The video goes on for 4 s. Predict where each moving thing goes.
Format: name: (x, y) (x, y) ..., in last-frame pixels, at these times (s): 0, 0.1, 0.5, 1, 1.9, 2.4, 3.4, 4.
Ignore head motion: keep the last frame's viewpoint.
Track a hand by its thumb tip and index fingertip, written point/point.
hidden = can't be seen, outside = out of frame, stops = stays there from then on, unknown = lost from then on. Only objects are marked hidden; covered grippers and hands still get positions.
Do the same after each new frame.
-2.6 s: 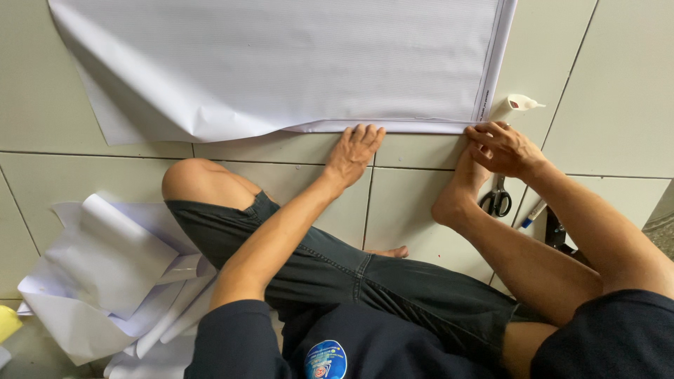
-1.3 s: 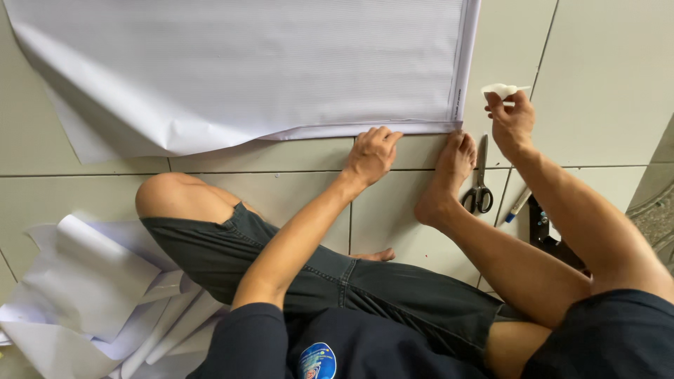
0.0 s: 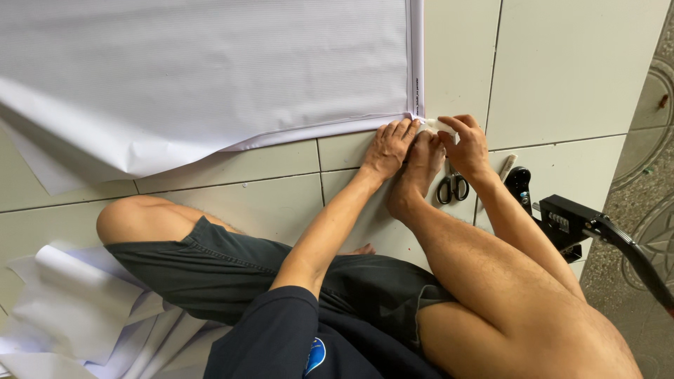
small white glue bottle: (438, 126) (436, 125) (437, 126) (439, 127) (445, 103) (442, 17) outside (406, 96)
printed vinyl banner with white back: (216, 63) (216, 63) (216, 63) (216, 63) (216, 63) (211, 35) (286, 48) (291, 52)
left hand: (401, 142)/(417, 120) (401, 143)/(417, 120) (402, 145)/(418, 121) (401, 145)/(419, 120) (329, 138)/(334, 119) (129, 114)/(81, 104) (91, 150)/(52, 163) (123, 142)/(103, 143)
right hand: (441, 131)/(440, 116) (440, 130)/(438, 117) (439, 131)/(437, 117) (440, 132)/(440, 117) (427, 111)/(437, 103) (410, 13)/(429, 16) outside (385, 100)/(402, 90)

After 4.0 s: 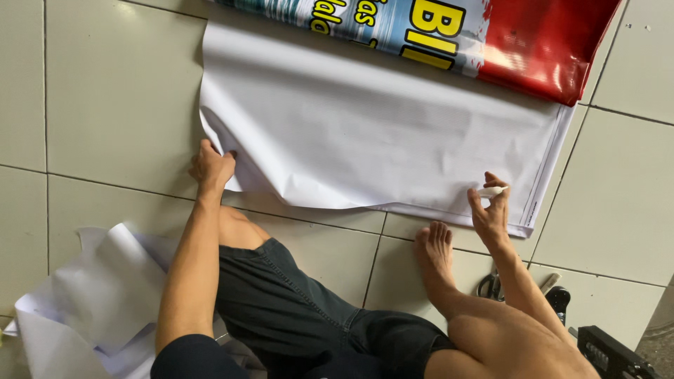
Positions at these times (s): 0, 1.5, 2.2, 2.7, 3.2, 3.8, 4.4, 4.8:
small white glue bottle: (491, 192) (373, 246) (369, 259) stops
printed vinyl banner with white back: (379, 121) (374, 132) (373, 139) (380, 135) (374, 130) (370, 130) (374, 129) (374, 125)
left hand: (231, 153)/(215, 149) (368, 200)/(358, 195) (365, 202)/(357, 196) (252, 182)/(256, 182) (215, 172)/(207, 168) stops
right hand: (470, 189)/(486, 186) (417, 222)/(424, 209) (386, 231)/(374, 208) (352, 221)/(339, 202) (299, 215)/(282, 191) (279, 217)/(259, 194) (233, 204)/(216, 184) (344, 221)/(326, 203)

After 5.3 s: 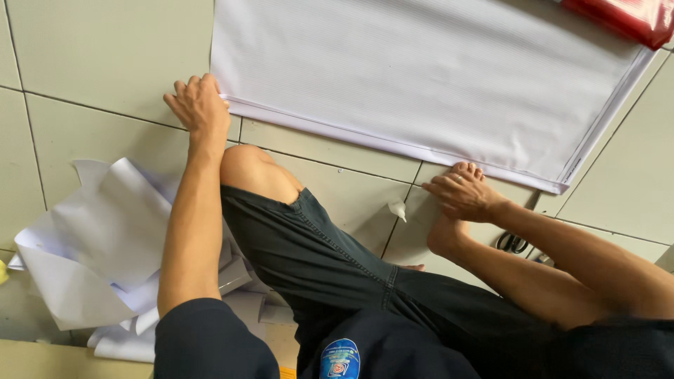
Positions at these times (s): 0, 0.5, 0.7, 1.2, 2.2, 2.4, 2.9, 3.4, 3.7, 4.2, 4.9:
small white glue bottle: (397, 210) (386, 198) (351, 149) (252, 102) (239, 111) (244, 111) (335, 128) (429, 146) (450, 148) (447, 148) (394, 195)
left hand: (222, 104)/(215, 96) (222, 103)/(212, 99) (222, 102)/(207, 101) (215, 104)/(204, 109) (213, 106)/(204, 112) (216, 106)/(204, 112) (220, 105)/(206, 108) stops
right hand: (439, 209)/(424, 188) (374, 204)/(369, 195) (340, 158)/(337, 139) (252, 108)/(246, 92) (240, 116)/(232, 104) (248, 118)/(240, 107) (339, 134)/(334, 126) (432, 148)/(428, 140) (453, 151)/(449, 141) (456, 152)/(451, 146) (396, 200)/(386, 196)

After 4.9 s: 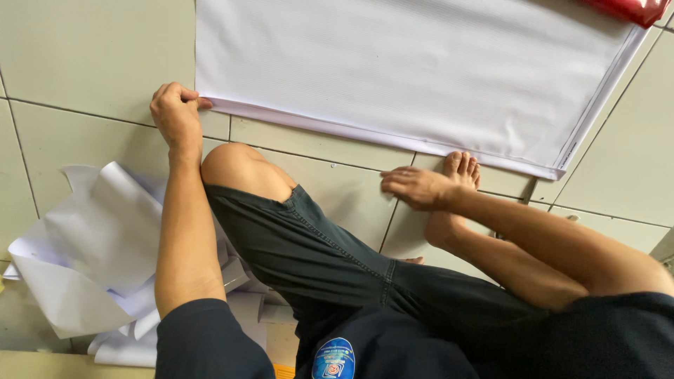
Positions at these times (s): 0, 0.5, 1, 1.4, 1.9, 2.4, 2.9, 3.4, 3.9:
small white glue bottle: (388, 187) (357, 196) stops
printed vinyl banner with white back: (405, 58) (400, 65) (403, 67) (412, 54) (417, 47) (412, 48) (424, 40) stops
left hand: (209, 100)/(194, 102) (205, 105)/(191, 106) (201, 105)/(190, 105) (207, 104)/(190, 103) (206, 105)/(190, 104) (195, 106)/(186, 97) (197, 129)/(204, 102) (195, 112)/(195, 94) (298, 114)/(301, 97)
right hand: (389, 192)/(379, 188) (388, 175)/(361, 172) (382, 176)/(363, 156) (368, 171)/(351, 149) (297, 156)/(275, 131) (229, 145)/(202, 116) (241, 146)/(216, 121) (379, 173)/(362, 151) (421, 153)/(402, 146)

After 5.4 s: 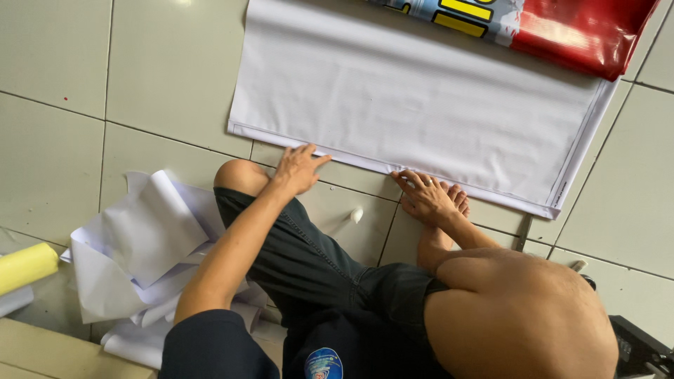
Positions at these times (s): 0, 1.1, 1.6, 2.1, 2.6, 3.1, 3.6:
left hand: (317, 176)/(329, 160) (258, 138)/(233, 129) (326, 185)/(343, 157) (324, 169)/(327, 147) (312, 177)/(319, 149) (325, 180)/(330, 152) (307, 147)/(291, 128)
right hand: (405, 201)/(397, 178) (403, 197)/(393, 171) (403, 198)/(393, 173) (401, 197)/(393, 172) (397, 196)/(379, 170) (395, 194)/(376, 168) (382, 197)/(366, 172)

